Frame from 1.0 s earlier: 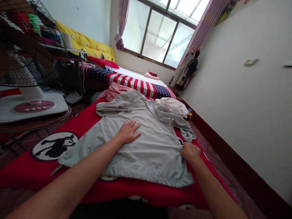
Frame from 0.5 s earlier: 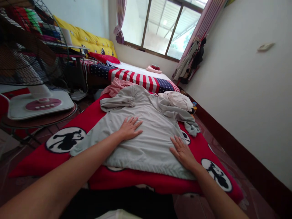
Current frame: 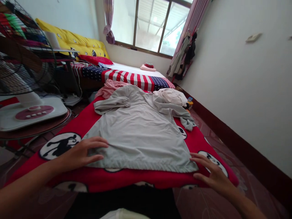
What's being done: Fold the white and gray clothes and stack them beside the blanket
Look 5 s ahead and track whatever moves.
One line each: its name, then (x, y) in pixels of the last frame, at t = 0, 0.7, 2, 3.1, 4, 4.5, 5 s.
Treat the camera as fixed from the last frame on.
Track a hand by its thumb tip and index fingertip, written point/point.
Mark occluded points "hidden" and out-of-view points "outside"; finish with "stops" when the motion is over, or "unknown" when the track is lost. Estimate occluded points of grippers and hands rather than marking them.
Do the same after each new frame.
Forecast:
light gray-green jacket: (139, 129) (142, 122) (139, 132) (139, 128) (144, 123) (144, 126) (140, 122)
left hand: (103, 156)/(110, 150) (85, 139)/(86, 138) (75, 156)/(67, 158) (106, 111)/(106, 103) (141, 97)/(145, 87) (98, 135)/(97, 123) (85, 149)/(83, 145)
right hand: (194, 172)/(189, 160) (200, 146)/(199, 143) (196, 166)/(197, 169) (138, 124)/(136, 123) (143, 120)/(141, 118) (142, 123)/(143, 119) (155, 121)/(154, 132)

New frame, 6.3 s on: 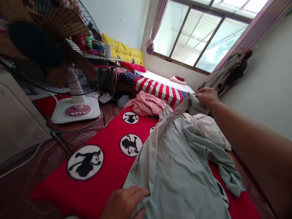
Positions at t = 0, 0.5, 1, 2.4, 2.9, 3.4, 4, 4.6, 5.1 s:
light gray-green jacket: (176, 161) (174, 161) (176, 156) (173, 140) (173, 139) (171, 140) (175, 143) (179, 158) (178, 159)
right hand: (198, 93)/(197, 93) (195, 126)/(195, 125) (155, 133)/(157, 127) (173, 107)/(174, 108) (174, 108)/(173, 109) (171, 119)/(174, 119) (169, 125)/(170, 122) (192, 153)/(202, 144) (229, 146)/(231, 145)

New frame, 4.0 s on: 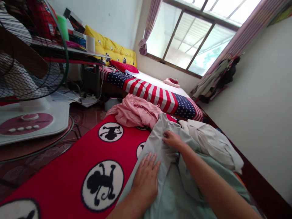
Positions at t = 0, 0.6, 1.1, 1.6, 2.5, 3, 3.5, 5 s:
light gray-green jacket: (172, 167) (178, 195) (177, 196) (177, 196) (183, 202) (177, 195) (177, 199) (178, 201)
left hand: (156, 175)/(161, 161) (155, 174)/(162, 162) (156, 173)/(162, 163) (156, 173)/(162, 163) (164, 173)/(164, 181) (162, 185)/(163, 186) (157, 180)/(159, 180) (159, 199)/(160, 191)
right hand: (163, 138)/(164, 135) (197, 186)/(208, 170) (248, 176)/(251, 174) (256, 196)/(261, 188) (207, 197)/(202, 190) (194, 163)/(179, 159) (190, 167)/(176, 163) (191, 157)/(189, 153)

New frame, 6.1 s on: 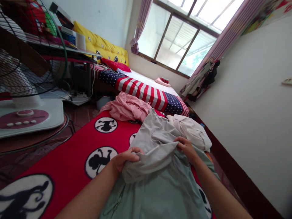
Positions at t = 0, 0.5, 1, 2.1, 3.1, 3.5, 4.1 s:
light gray-green jacket: (159, 167) (163, 164) (162, 161) (146, 158) (152, 167) (151, 181) (154, 180)
left hand: (137, 160)/(140, 157) (152, 129)/(151, 123) (145, 146)/(150, 140) (126, 139)/(123, 134) (142, 142)/(138, 134) (123, 198)/(128, 178) outside
right hand: (176, 144)/(174, 143) (180, 144)/(179, 140) (158, 128)/(157, 125) (143, 116)/(144, 111) (166, 137)/(164, 131) unknown

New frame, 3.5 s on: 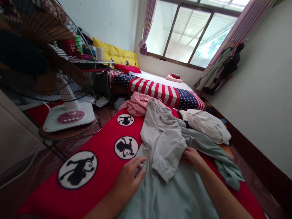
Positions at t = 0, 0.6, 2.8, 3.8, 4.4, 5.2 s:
light gray-green jacket: (167, 161) (169, 161) (161, 149) (170, 163) (166, 163) (168, 159)
left hand: (145, 171)/(147, 158) (131, 192)/(135, 193) unknown

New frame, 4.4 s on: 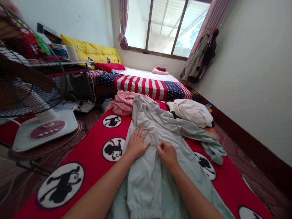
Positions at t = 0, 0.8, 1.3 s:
light gray-green jacket: (157, 155) (161, 150) (160, 152)
left hand: (150, 142)/(147, 130) (151, 143)/(148, 131) (140, 133)/(137, 123)
right hand: (160, 147)/(159, 149) (212, 140)/(209, 137) (189, 125)/(191, 120)

